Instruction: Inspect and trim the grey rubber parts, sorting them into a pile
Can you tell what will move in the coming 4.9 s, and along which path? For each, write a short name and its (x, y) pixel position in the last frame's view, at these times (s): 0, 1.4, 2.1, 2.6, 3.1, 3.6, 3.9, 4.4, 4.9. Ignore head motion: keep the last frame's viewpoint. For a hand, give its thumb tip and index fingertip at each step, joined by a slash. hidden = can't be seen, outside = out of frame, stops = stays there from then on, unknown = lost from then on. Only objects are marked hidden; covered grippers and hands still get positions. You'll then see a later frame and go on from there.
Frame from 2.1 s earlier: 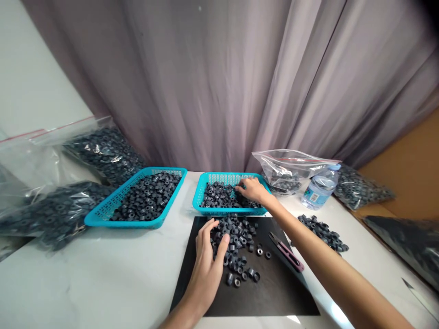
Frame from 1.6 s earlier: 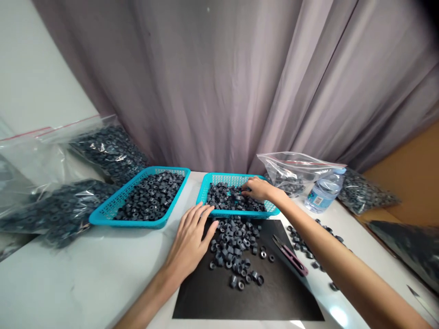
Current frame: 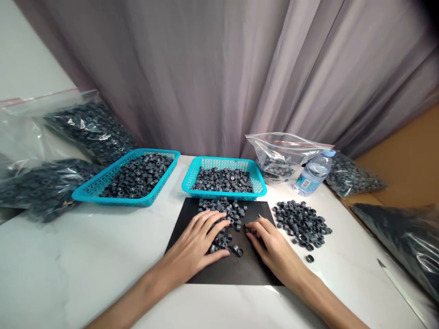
handful of grey rubber parts: hidden hidden (234, 244) (233, 242) (235, 245) (237, 251) (236, 249) (223, 251) (227, 251)
single dark grey rubber ring: hidden (246, 241) (244, 247) (243, 244) (242, 245) (246, 249) (245, 251) (247, 243) (249, 244)
left hand: (229, 253)/(234, 223) (233, 242)/(241, 239) (236, 250)/(241, 243) (237, 248)/(239, 239) (239, 249)/(242, 241) (244, 261)/(246, 249) (242, 257)/(245, 247) (230, 237)/(242, 245) (229, 245)/(244, 246)
right hand: (250, 234)/(244, 230) (252, 245)/(249, 244) (246, 254)/(242, 246) (248, 251)/(243, 240) (245, 252)/(244, 236) (246, 258)/(244, 238) (245, 258)/(243, 243) (248, 250)/(245, 241) (250, 249)/(248, 241)

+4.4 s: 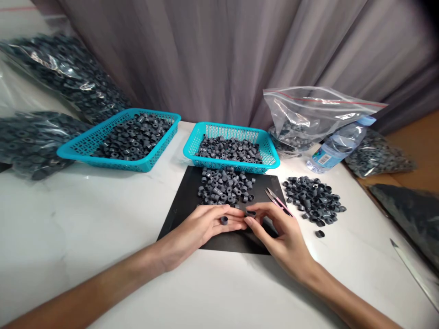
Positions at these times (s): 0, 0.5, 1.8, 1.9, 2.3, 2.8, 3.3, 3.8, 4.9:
handful of grey rubber parts: (224, 220) (228, 221) hidden hidden hidden (254, 206) (251, 215) (236, 223) (234, 229)
single dark grey rubber ring: (250, 214) (253, 214) (246, 227) (245, 225) (320, 186) hidden hidden hidden hidden
left hand: (232, 207)/(246, 215) (231, 214)/(247, 217) (246, 219)/(252, 229) (246, 219)/(252, 228) (246, 225)/(248, 213) (257, 199)/(260, 209) (248, 205)/(260, 210) (247, 207)/(260, 218) (237, 209)/(252, 226)
right hand: (251, 221)/(248, 212) (254, 220)/(252, 211) (243, 233)/(237, 230) (245, 229)/(239, 228) (322, 180)/(322, 189) (320, 183)/(316, 178) (268, 221)/(253, 205) (264, 225)/(260, 221) (258, 199)/(255, 196)

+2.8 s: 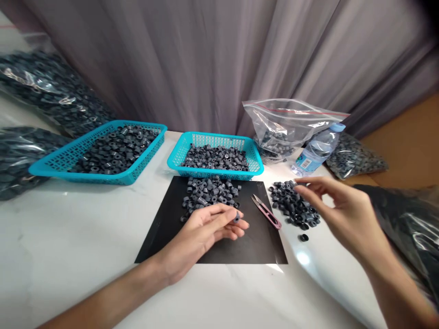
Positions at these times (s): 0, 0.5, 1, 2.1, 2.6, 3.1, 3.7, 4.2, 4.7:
handful of grey rubber parts: (236, 218) (234, 227) (219, 237) (218, 242) (218, 240) (214, 240) (210, 240) stops
left hand: (238, 211)/(243, 219) (230, 216)/(242, 221) (230, 218)/(243, 229) (221, 221)/(237, 237) (222, 221)/(235, 230) (214, 206)/(207, 222) (222, 218)/(227, 234) (217, 219)/(230, 237) (215, 216)/(231, 239)
right hand: (299, 191)/(296, 185) (249, 232)/(234, 217) (245, 236)/(242, 232) (243, 209)/(240, 206) (237, 234)/(227, 227) (226, 227)/(222, 224) (226, 238)/(219, 228) (240, 219)/(230, 216) (231, 225)/(222, 215)

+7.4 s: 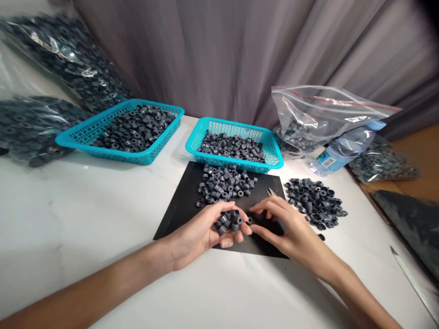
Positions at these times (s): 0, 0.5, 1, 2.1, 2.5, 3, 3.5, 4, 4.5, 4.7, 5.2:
handful of grey rubber parts: (229, 221) (230, 225) (228, 222) (224, 225) (202, 206) (220, 222) (213, 209) (171, 170) (190, 188) (197, 198) (182, 184)
left hand: (234, 202)/(246, 220) (239, 208)/(251, 221) (237, 202)/(249, 216) (236, 203)/(238, 220) (216, 187)/(212, 203) (230, 201)/(234, 217) (220, 191)/(229, 200) (178, 155)/(187, 161) (198, 172)/(202, 180) (204, 180)/(206, 187) (191, 167)/(192, 175)
right hand: (254, 224)/(252, 215) (258, 216)/(246, 208) (258, 212)/(252, 207) (243, 216)/(236, 207) (236, 219)/(221, 213) (250, 219)/(237, 217) (237, 216)/(229, 214) (208, 216)/(203, 206) (207, 192)/(201, 191) (208, 191)/(197, 187) (174, 249)/(165, 249)

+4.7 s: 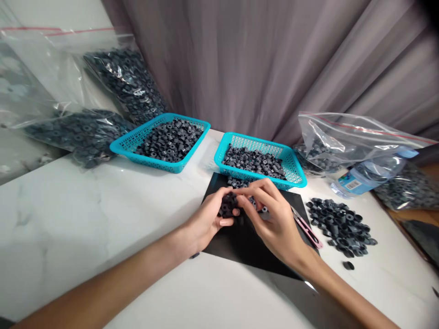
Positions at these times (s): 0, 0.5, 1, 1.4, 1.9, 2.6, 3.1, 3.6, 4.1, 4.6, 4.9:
handful of grey rubber parts: (228, 206) (216, 191) (230, 204) (229, 202) (216, 187) (220, 193) (213, 187) (229, 203) (231, 209) (235, 206) (229, 202)
left hand: (235, 190)/(237, 196) (224, 176)/(226, 183) (237, 189)/(241, 197) (236, 189)/(243, 195) (224, 174)/(227, 179) (226, 179)/(228, 186) (221, 175)/(221, 179) (236, 188)/(241, 194) (235, 193)/(246, 195) (240, 193)/(249, 198) (237, 186)/(240, 193)
right hand: (244, 201)/(234, 196) (209, 253)/(199, 252) (240, 196)/(238, 203) (252, 189)/(252, 194) (229, 217)/(223, 215) (238, 200)/(236, 192) (231, 209)/(230, 209) (255, 183)/(250, 190) (242, 202)/(234, 197) (251, 194)/(238, 186) (251, 192)/(244, 190)

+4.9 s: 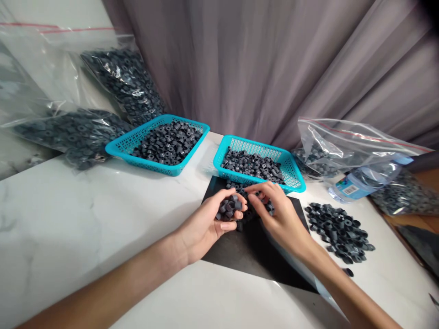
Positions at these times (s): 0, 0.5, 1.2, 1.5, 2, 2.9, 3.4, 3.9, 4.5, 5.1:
handful of grey rubber parts: (229, 207) (216, 193) (228, 203) (231, 204) (236, 215) (239, 216) (239, 217) (241, 214) (308, 154) (338, 127)
left hand: (238, 190)/(241, 198) (224, 179)/(226, 185) (234, 189)/(240, 192) (237, 187)/(244, 199) (245, 198)/(255, 205) (246, 201)/(254, 205) (246, 201)/(250, 204) (251, 200)/(256, 210) (327, 142)/(314, 162) (374, 124)/(359, 121)
right hand: (251, 197)/(245, 194) (229, 209)/(224, 210) (246, 193)/(236, 192) (269, 190)/(262, 190) (252, 209)/(246, 205) (258, 215)/(241, 204) (256, 214)/(250, 214) (270, 205)/(267, 208) (353, 215)/(351, 223) (352, 217)/(353, 231)

